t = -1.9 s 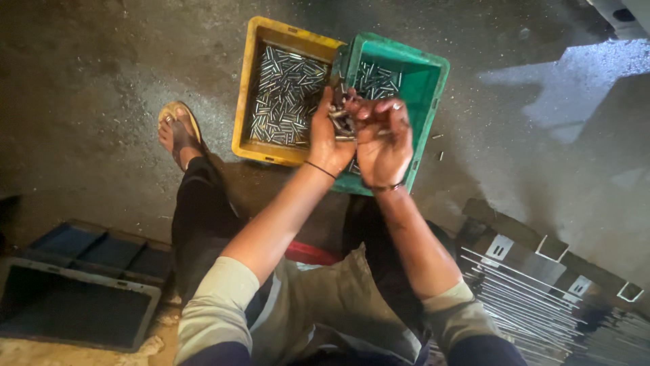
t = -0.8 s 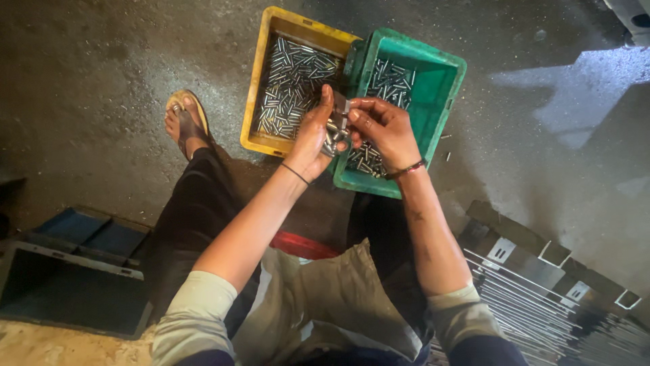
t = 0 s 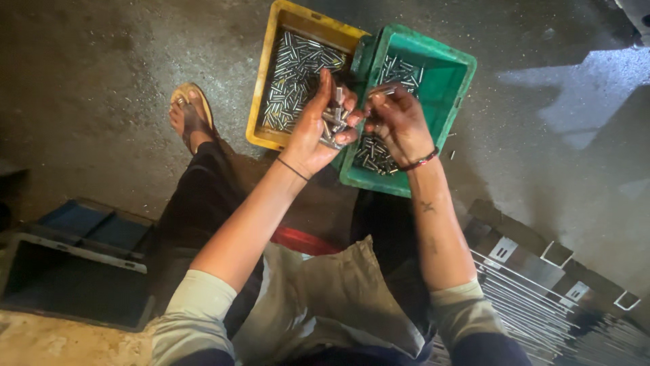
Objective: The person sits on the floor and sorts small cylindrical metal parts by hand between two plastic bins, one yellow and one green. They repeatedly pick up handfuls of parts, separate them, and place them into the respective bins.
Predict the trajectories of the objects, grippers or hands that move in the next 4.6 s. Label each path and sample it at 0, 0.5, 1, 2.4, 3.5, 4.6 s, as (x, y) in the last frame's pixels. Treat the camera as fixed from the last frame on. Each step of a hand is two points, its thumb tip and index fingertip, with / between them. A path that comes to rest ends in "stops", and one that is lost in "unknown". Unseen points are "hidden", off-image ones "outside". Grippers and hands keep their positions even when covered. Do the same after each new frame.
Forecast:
handful of metal pins: (334, 124) (333, 130) (336, 130) (331, 131) (327, 129) (326, 134)
small metal pin: (382, 93) (362, 106) hidden hidden hidden hidden
left hand: (319, 74)/(338, 100) (321, 82)/(343, 101) (327, 85)/(354, 103) (321, 81)/(342, 105) (310, 78)/(334, 97) (320, 77)/(339, 106)
right hand: (377, 101)/(375, 95) (362, 113)/(356, 97) (358, 109)/(352, 102) (354, 108)/(352, 103) (333, 126)/(339, 120) (348, 114)/(345, 105)

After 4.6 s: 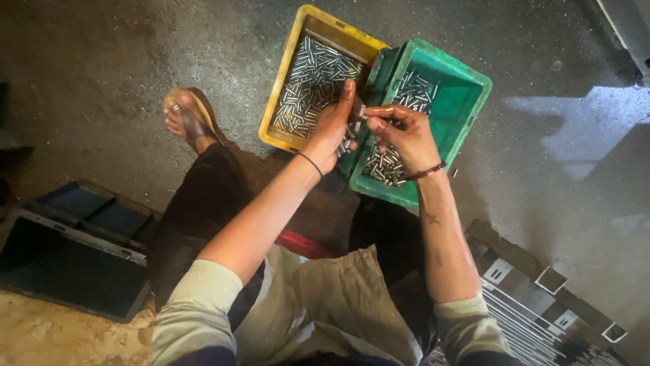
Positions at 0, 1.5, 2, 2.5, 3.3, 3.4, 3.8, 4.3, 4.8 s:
handful of metal pins: (345, 140) (331, 127) (334, 124) (337, 139) (334, 128) (338, 130) (341, 135) stops
small flat metal gauge: (357, 110) (327, 96) (328, 94) (340, 111) (329, 101) (334, 102) (343, 111) (347, 115) (344, 116)
small metal pin: hidden hidden (348, 110) (361, 124) hidden hidden hidden hidden hidden
left hand: (347, 84)/(361, 114) (304, 78)/(324, 98) (308, 80)/(337, 100) (321, 84)/(339, 113) (306, 82)/(330, 102) (312, 79)/(335, 104) (326, 82)/(347, 104) (334, 87)/(353, 106) (331, 89)/(350, 108)
right hand: (371, 123)/(368, 114) (353, 133)/(360, 104) (348, 137)/(360, 103) (375, 125)/(382, 112) (369, 126)/(372, 113) (356, 133)/(364, 114) (364, 127)/(362, 112) (364, 122)/(360, 112) (356, 122)/(354, 115)

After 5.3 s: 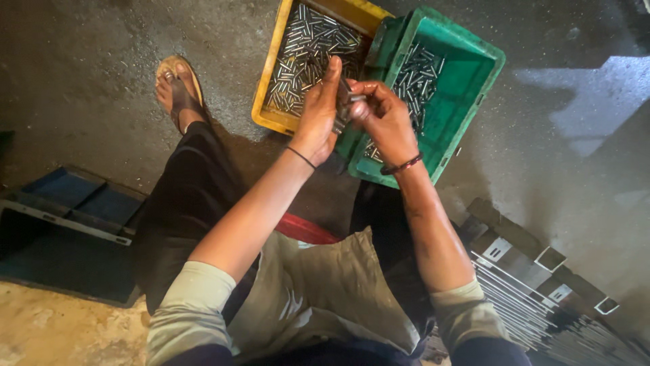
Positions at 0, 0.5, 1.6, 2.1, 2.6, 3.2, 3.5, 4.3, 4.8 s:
handful of metal pins: (340, 120) (337, 111) (340, 127) (328, 112) (333, 117) (336, 118) (339, 120) (331, 120) (337, 124)
small flat metal gauge: (344, 94) (331, 87) (344, 100) (325, 84) (331, 86) (334, 90) (343, 95) (334, 93) (342, 97)
left hand: (331, 67)/(352, 89) (312, 57)/(340, 82) (333, 68)/(361, 98) (300, 56)/(328, 82) (314, 62)/(333, 84) (315, 57)/(344, 88) (329, 64)/(351, 92) (321, 60)/(335, 89) (328, 67)/(346, 95)
right hand: (351, 107)/(352, 95) (354, 104)/(359, 93) (350, 109)/(351, 99) (362, 98)/(367, 91) (344, 123)/(340, 103) (360, 106)/(361, 96) (354, 105)/(354, 95) (362, 104)/(358, 94) (356, 107)/(363, 90)

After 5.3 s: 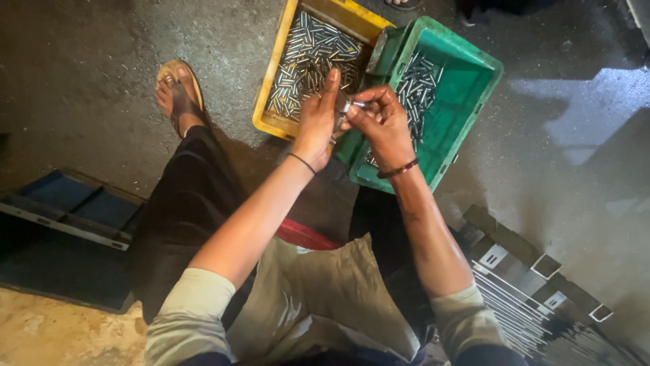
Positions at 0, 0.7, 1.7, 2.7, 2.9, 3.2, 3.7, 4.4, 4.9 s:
handful of metal pins: (336, 130) (321, 114) (333, 129) (336, 129) (336, 129) (336, 129) (332, 126) (340, 135) (334, 131)
small flat metal gauge: (343, 104) (316, 82) (336, 98) (341, 101) (341, 100) (342, 102) (335, 99) (351, 109) (339, 104)
left hand: (333, 76)/(342, 107) (293, 53)/(322, 75) (321, 67)/(340, 93) (325, 72)/(355, 93) (326, 69)/(353, 93) (328, 76)/(354, 95) (316, 70)/(356, 80) (343, 84)/(358, 110) (327, 73)/(356, 95)
right hand: (353, 112)/(361, 101) (346, 118)/(353, 97) (359, 105)/(353, 94) (354, 108)/(348, 101) (352, 110)/(347, 103) (350, 108)/(347, 100) (353, 101)/(357, 92) (365, 109)/(359, 103) (356, 116)/(352, 105)

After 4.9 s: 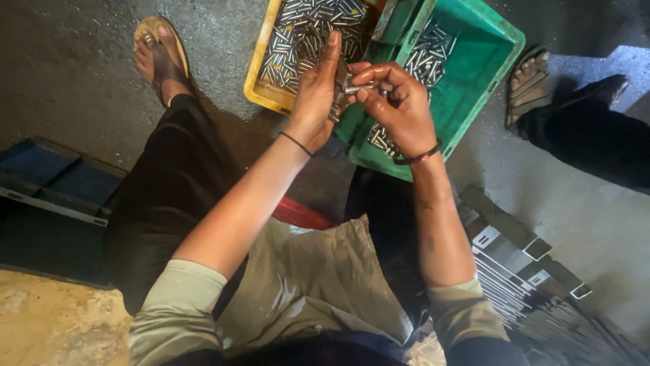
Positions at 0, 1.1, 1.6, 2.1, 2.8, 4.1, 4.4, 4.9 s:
handful of metal pins: (336, 110) (334, 107) (336, 108) (337, 107) (335, 108) (329, 98) (323, 95) (338, 100)
small flat metal gauge: (343, 79) (334, 76) (339, 79) (337, 74) (338, 74) (327, 61) (329, 50) (342, 74)
left hand: (332, 42)/(362, 70) (312, 35)/(363, 50) (313, 32)/(367, 66) (316, 41)/(366, 60) (316, 41)/(363, 62) (300, 29)/(354, 49) (301, 32)/(339, 54) (322, 39)/(334, 79)
right hand: (362, 94)/(359, 82) (345, 94)/(349, 90) (352, 94)/(349, 81) (394, 69)/(371, 90) (351, 92)/(356, 73) (343, 101)/(346, 88) (326, 119)/(333, 106) (361, 88)/(355, 77)

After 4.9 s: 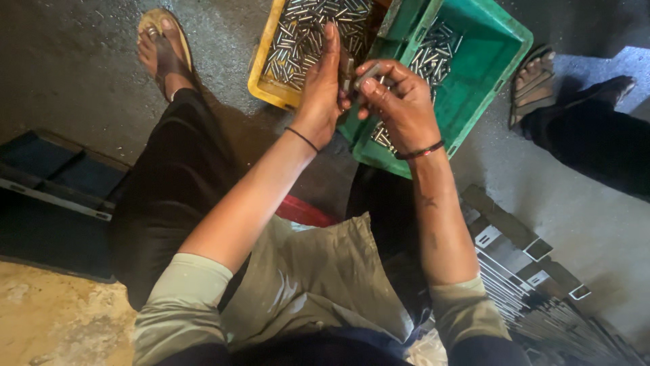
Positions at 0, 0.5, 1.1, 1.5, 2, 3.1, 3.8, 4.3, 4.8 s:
small flat metal gauge: (347, 70) (351, 74) (339, 66) (344, 70) (349, 78) (345, 74) (361, 62) (346, 126) (348, 158)
left hand: (328, 33)/(340, 74) (336, 41)/(348, 81) (313, 35)/(355, 51) (324, 39)/(348, 70) (334, 46)/(356, 76) (326, 47)/(352, 75) (345, 39)/(368, 61) (343, 90)/(362, 116) (342, 137)/(356, 153)
right hand: (367, 84)/(361, 73) (357, 83)/(356, 70) (341, 97)/(346, 96) (361, 86)/(357, 69) (353, 92)/(352, 79) (359, 87)/(357, 77) (347, 94)/(350, 81) (363, 131)/(361, 120) (359, 165)/(352, 156)

